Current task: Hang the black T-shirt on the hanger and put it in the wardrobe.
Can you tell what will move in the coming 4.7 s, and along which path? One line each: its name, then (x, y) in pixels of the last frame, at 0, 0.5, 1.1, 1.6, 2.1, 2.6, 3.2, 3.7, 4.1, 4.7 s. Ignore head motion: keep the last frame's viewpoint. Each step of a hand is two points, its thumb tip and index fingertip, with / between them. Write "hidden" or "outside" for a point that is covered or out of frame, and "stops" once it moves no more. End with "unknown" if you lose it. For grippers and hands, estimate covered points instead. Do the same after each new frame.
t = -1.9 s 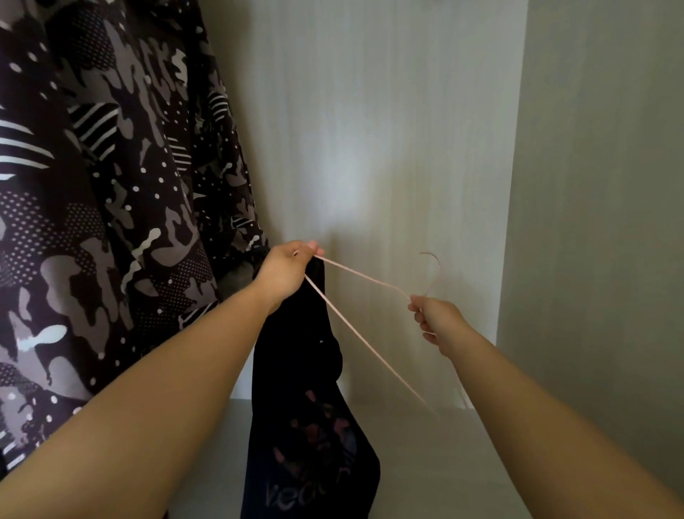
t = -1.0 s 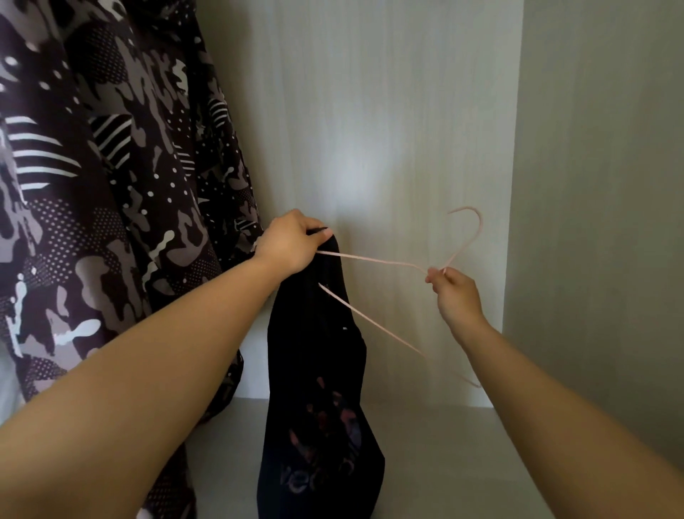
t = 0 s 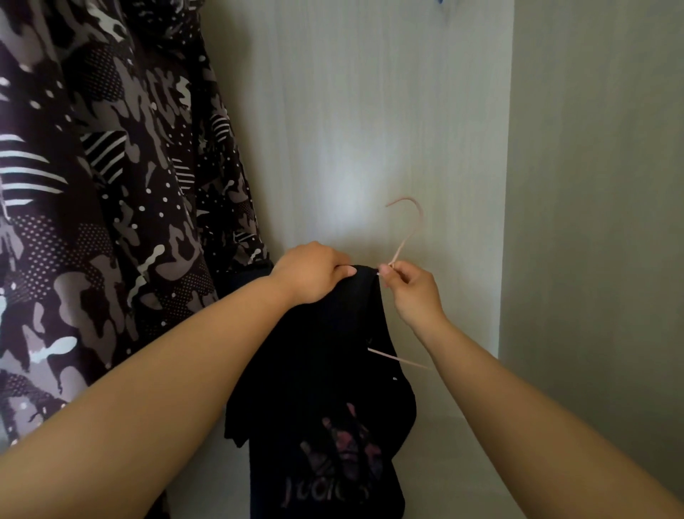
black T-shirt with pink print: (321, 396) (312, 397) (306, 396) (326, 404) (350, 392) (357, 391) (362, 393) (360, 383) (358, 367) (344, 348)
pink wire hanger: (383, 289) (342, 260) (302, 247) (324, 288) (323, 259) (318, 263) (333, 261) (369, 225) (364, 212) (347, 189)
left hand: (352, 261)/(338, 275) (330, 240)/(327, 257) (292, 230)/(294, 243) (312, 270)/(309, 267) (311, 247)/(312, 245) (303, 257)/(303, 253) (314, 250)/(324, 258) (277, 227)/(280, 242) (282, 213)/(280, 223) (264, 198)/(269, 205)
right hand: (383, 265)/(377, 278) (347, 292)/(358, 279) (397, 354)/(391, 344) (427, 301)/(414, 301) (422, 269)/(425, 241) (446, 251)/(435, 262) (380, 252)/(377, 265) (419, 224)/(408, 236) (418, 215)/(410, 228) (426, 191)/(441, 222)

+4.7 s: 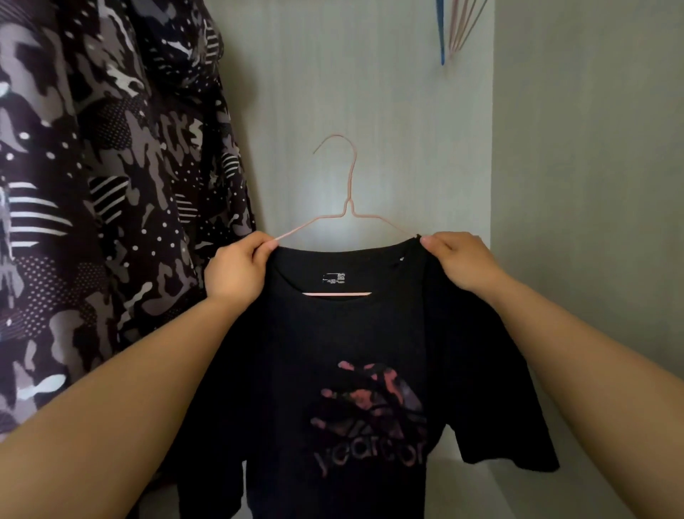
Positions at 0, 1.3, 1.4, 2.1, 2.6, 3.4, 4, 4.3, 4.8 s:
black T-shirt with pink print: (342, 385) (372, 310) (368, 309) (367, 323) (365, 307) (268, 195) (261, 125) (244, 116) (190, 107)
pink wire hanger: (347, 230) (321, 141) (320, 143) (325, 168) (323, 125) outside outside outside outside
left hand: (268, 236)/(272, 242) (362, 157)/(360, 171) (345, 158)/(348, 169) (370, 178)/(362, 186) (358, 128)/(355, 153) (262, 87)/(268, 19) (233, 1)/outside outside outside
right hand: (421, 235)/(434, 263) (395, 155)/(392, 184) (394, 163)/(396, 190) (404, 205)/(419, 238) (370, 157)/(363, 171) outside outside outside outside

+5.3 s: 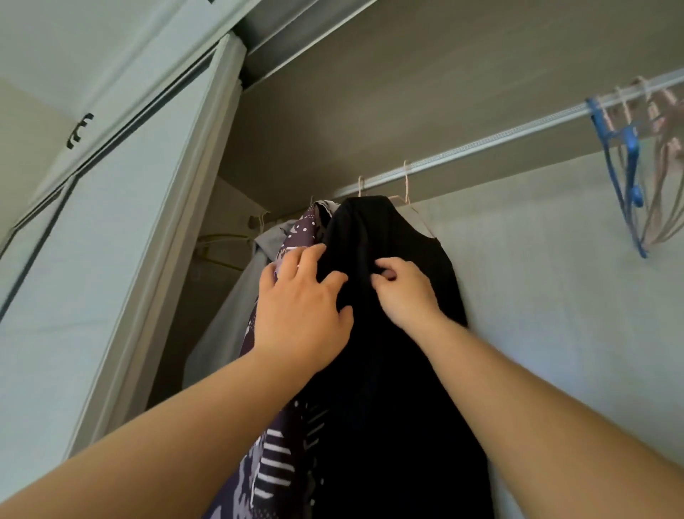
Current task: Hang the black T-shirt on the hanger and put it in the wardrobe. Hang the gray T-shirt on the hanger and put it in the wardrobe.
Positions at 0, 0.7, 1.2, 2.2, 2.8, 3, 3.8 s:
left hand: (354, 299)/(349, 266) outside/(195, 430) unknown
right hand: (374, 271)/(373, 257) outside/(227, 492) unknown

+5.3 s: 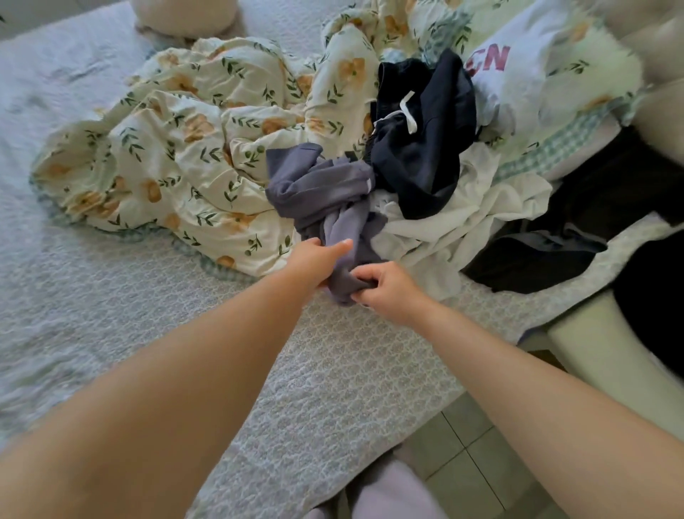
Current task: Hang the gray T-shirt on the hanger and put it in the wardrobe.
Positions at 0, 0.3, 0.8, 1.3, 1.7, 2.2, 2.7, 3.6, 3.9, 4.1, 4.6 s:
gray T-shirt: (333, 214) (334, 242) (336, 261) (338, 272) (327, 290) (339, 309) (339, 334) (364, 311) (361, 309) (356, 306) (347, 331)
left hand: (351, 242)/(340, 249) (355, 285)/(367, 271) (330, 254)/(326, 275) (328, 264)/(330, 259) (332, 291)/(337, 291) (339, 253)/(332, 269) (358, 299)/(375, 286) (318, 205)/(320, 207) (333, 150)/(341, 137) (317, 178)/(331, 161) (310, 252)/(332, 256)
right hand: (354, 296)/(350, 304) (378, 249)/(375, 268) (373, 271)/(360, 250) (378, 294)/(378, 294) (356, 281)/(345, 282) (370, 306)/(341, 309) (363, 265)/(372, 277) (436, 252)/(420, 248) (420, 260)/(404, 253) (413, 224)/(390, 263) (414, 241)/(405, 237)

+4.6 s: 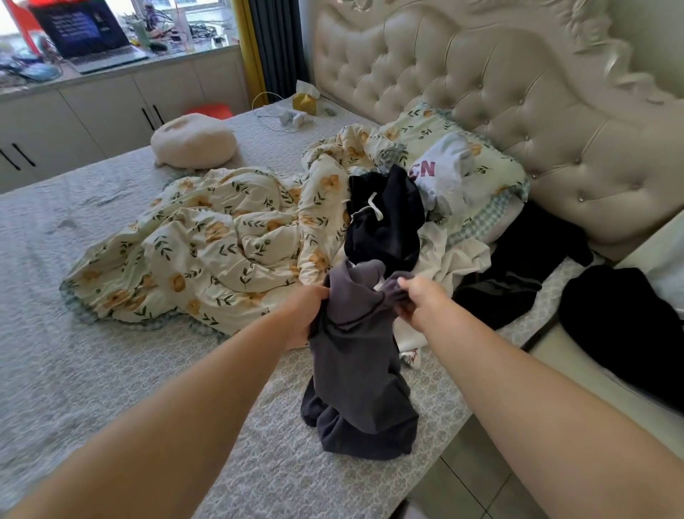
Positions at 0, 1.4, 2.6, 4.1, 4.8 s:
gray T-shirt: (359, 358) (419, 364) (478, 359) (644, 462) outside
left hand: (332, 296)/(345, 297) (456, 253)/(466, 236) (403, 283)/(396, 279) (654, 196)/(589, 204) unknown
right hand: (395, 283)/(389, 283) (436, 255)/(448, 269) (663, 218)/(651, 261) outside unknown

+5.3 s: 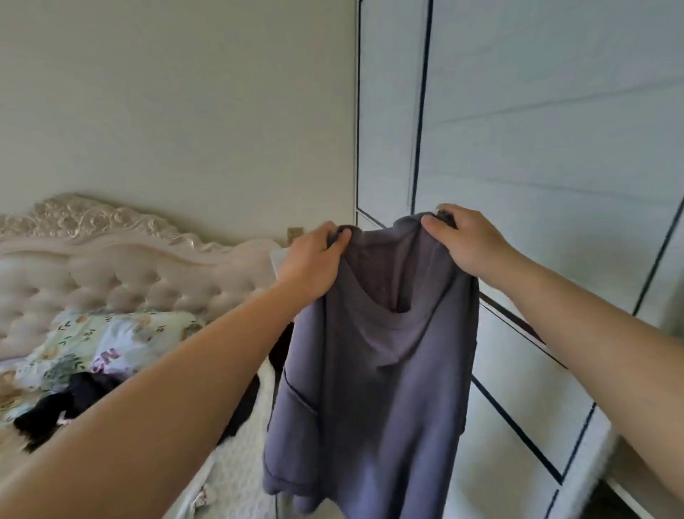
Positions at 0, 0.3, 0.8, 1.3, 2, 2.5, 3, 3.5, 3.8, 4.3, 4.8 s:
gray T-shirt: (379, 375) (541, 397) outside outside hidden hidden hidden hidden hidden hidden outside
left hand: (344, 228)/(335, 250) (534, 193)/(528, 205) outside unknown
right hand: (422, 215)/(441, 236) (587, 186)/(601, 199) outside unknown

